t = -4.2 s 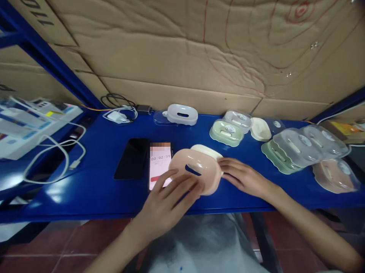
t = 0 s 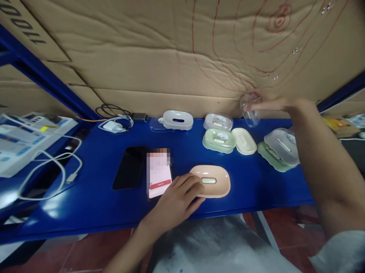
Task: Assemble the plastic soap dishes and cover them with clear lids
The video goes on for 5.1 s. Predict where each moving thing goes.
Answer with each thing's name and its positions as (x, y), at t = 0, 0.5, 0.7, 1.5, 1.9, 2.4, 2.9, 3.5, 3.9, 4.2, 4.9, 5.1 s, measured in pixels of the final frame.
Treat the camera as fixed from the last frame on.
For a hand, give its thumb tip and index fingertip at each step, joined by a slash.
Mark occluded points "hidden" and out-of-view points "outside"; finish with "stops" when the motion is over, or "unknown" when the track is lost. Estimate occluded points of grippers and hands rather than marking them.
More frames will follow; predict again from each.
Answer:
peach slotted soap tray: (209, 181) (206, 180) (206, 177) (207, 178) (207, 178) (209, 170) (202, 157) (205, 157) (205, 158) (202, 158) (215, 156) (220, 153)
clear lid with sticker: hidden (208, 177) (207, 174) (207, 175) (207, 176) (210, 168) (202, 155) (206, 155) (206, 155) (202, 156) (216, 153) (220, 150)
green soap dish: (219, 140) (219, 140) (219, 140) (219, 140) (219, 140) (219, 140) (219, 140) (219, 140) (216, 139) (210, 137) (201, 135) (199, 135)
clear lid with sticker: (221, 137) (221, 137) (221, 137) (221, 137) (221, 137) (221, 137) (221, 137) (221, 137) (218, 135) (212, 134) (202, 132) (200, 131)
left hand: (202, 197)/(205, 191) (199, 193)/(202, 182) (202, 192)/(204, 179) (201, 191)/(197, 179) (201, 191)/(198, 181) (193, 182)/(198, 167) (163, 133)/(165, 121) (191, 164)/(199, 152) (194, 169)/(200, 156) (192, 167)/(195, 155) (197, 163)/(201, 143) (192, 158)/(194, 141)

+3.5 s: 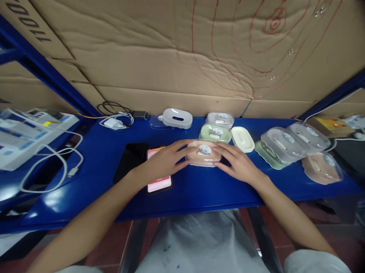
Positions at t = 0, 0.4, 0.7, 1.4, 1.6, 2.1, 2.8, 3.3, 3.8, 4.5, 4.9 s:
peach slotted soap tray: (202, 154) (203, 154) (200, 155) (213, 152) (218, 150) (217, 145) (217, 145) (217, 145) (229, 136) stops
clear lid with sticker: (204, 151) (203, 151) (200, 153) (213, 149) (218, 147) (218, 142) (218, 142) (218, 142) (231, 132) stops
green soap dish: (215, 134) (214, 136) (208, 134) (200, 132) (198, 132) stops
clear lid with sticker: (216, 131) (215, 132) (210, 131) (201, 129) stops
gray slotted soap tray: (177, 118) (177, 118) (177, 118) (177, 118) (177, 118) (177, 118) (172, 122) (181, 124) (204, 155) (199, 162) (197, 163)
cream soap dish base: (242, 139) (242, 139) (242, 139) (242, 139) (242, 139) (243, 132) (239, 127) (196, 166) (202, 172) hidden hidden
clear lid with sticker: (159, 121) (159, 121) (159, 121) (159, 121) (159, 121) (159, 121) (159, 121) (159, 121) (159, 121) (159, 121) (159, 131)
left hand: (189, 160)/(198, 149) (192, 166)/(198, 154) (191, 164)/(194, 152) (195, 160)/(200, 141) (190, 155)/(193, 139) (165, 137)/(167, 125) (166, 134)/(170, 124) (171, 137)/(173, 129) (190, 165)/(194, 159) (189, 175)/(190, 169) (162, 139)/(160, 127)
right hand: (216, 164)/(211, 148) (224, 152)/(218, 139) (220, 150)/(212, 137) (218, 169)/(211, 153) (224, 159)/(216, 151) (238, 143)/(229, 133) (236, 140)/(233, 135) (206, 184)/(200, 179) (226, 144)/(219, 145) (207, 177)/(197, 169) (208, 177)/(198, 168)

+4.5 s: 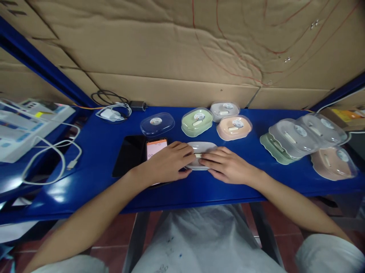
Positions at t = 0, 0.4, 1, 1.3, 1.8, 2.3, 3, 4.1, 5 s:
green soap dish: (197, 122) (197, 122) (197, 122) (197, 122) (197, 122) (197, 122) (198, 119) (196, 112) (193, 113)
clear lid with sticker: (198, 118) (198, 118) (198, 118) (198, 118) (198, 118) (198, 118) (200, 114) (197, 108) hidden
gray slotted soap tray: (201, 155) (198, 157) (201, 157) (201, 158) (201, 156) (200, 154) (190, 143) (186, 134) (188, 136)
clear lid with sticker: (157, 124) (158, 122) (195, 128) (201, 151) (201, 150) (201, 150) (189, 138) (180, 127) hidden
left hand: (190, 168)/(191, 162) (161, 131)/(159, 118) (185, 145)/(188, 132) (197, 162)/(201, 151) (193, 165)/(202, 154) (193, 163)/(203, 154) (184, 151)/(186, 142) (177, 135)/(178, 133) (188, 144)/(189, 141)
right hand: (209, 171)/(198, 163) (209, 172)/(200, 162) (213, 166)/(217, 137) (211, 171)/(204, 149) (211, 169)/(201, 153) (210, 167)/(201, 152) (224, 134)/(207, 122) (205, 119)/(197, 120) (200, 118)/(194, 115)

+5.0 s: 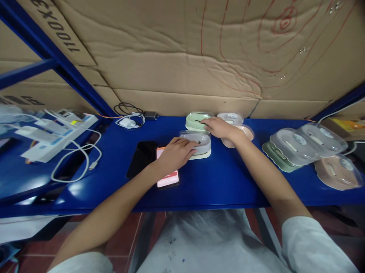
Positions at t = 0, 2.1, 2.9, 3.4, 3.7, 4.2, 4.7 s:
peach slotted soap tray: (241, 135) (241, 135) (241, 135) (241, 135) (241, 135) (223, 149) (220, 139)
clear lid with sticker: (244, 131) (244, 131) (244, 131) (231, 143) (225, 137) stops
gray slotted soap tray: (194, 142) (184, 135) stops
cream soap dish base: (199, 154) (197, 148) stops
left hand: (195, 150)/(196, 147) (192, 156)/(189, 155) (192, 156)/(188, 155) (196, 160)/(192, 158) (198, 164)/(195, 161) stops
right hand: (205, 127)/(200, 124) (224, 132)/(222, 126) (240, 131)/(228, 130) (231, 154)/(224, 138) (231, 146)/(226, 142) (226, 157)/(216, 150) (227, 150)/(215, 143)

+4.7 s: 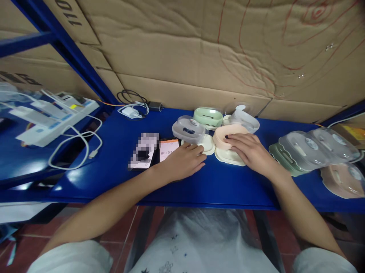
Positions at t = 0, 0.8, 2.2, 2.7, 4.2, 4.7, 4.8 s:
peach slotted soap tray: (231, 137) (232, 147) (234, 143) stops
gray slotted soap tray: (303, 150) (303, 150) (303, 149) (303, 142) (194, 120) (209, 96) (215, 101)
cream soap dish base: hidden hidden hidden hidden (194, 112) (194, 122) (192, 121)
clear lid with sticker: (309, 145) (309, 145) (308, 144) (308, 137) hidden hidden hidden
left hand: (203, 164)/(201, 160) (207, 172)/(206, 168) (208, 171)/(206, 169) (209, 170)/(210, 168) (185, 117)/(185, 113) (190, 125)/(182, 108) (191, 128)/(182, 109)
right hand: (235, 149)/(223, 141) (228, 170)/(218, 149) (297, 159)/(310, 141) (294, 152)/(312, 135) (204, 128)/(193, 117) (220, 101)/(216, 108) (220, 104)/(217, 107)

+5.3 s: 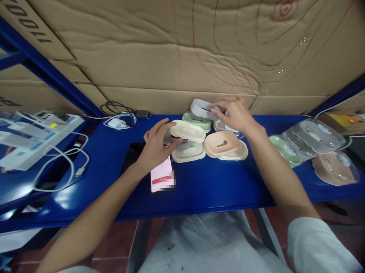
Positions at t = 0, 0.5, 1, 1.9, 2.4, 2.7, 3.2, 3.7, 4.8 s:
green slotted soap tray: (285, 151) (277, 149) (266, 149) (260, 128) (262, 138) stops
clear lid with sticker: (288, 149) (280, 146) (265, 132) hidden hidden hidden hidden hidden hidden
gray soap dish with cream base: (319, 136) (319, 136) (319, 136) (319, 136) (319, 136) (319, 136) (319, 136) (305, 133) (193, 145)
clear lid with sticker: (323, 130) (323, 130) (323, 130) (323, 130) (323, 130) (323, 130) (323, 130) (309, 128) (247, 113)
left hand: (182, 140)/(177, 126) (187, 148)/(190, 139) (187, 146)/(189, 141) (190, 152)/(194, 149) (191, 155)/(195, 153) (192, 156)/(195, 154) (191, 157)/(196, 155) (193, 159)/(198, 157) (195, 161)/(181, 121)
right hand: (213, 109)/(209, 108) (277, 152)/(286, 142) (273, 142)/(268, 136) (272, 135)/(266, 132) (272, 150)/(272, 136) (266, 153)/(272, 138) (311, 136)/(346, 115) (298, 136)/(313, 125) (251, 114)/(254, 106)

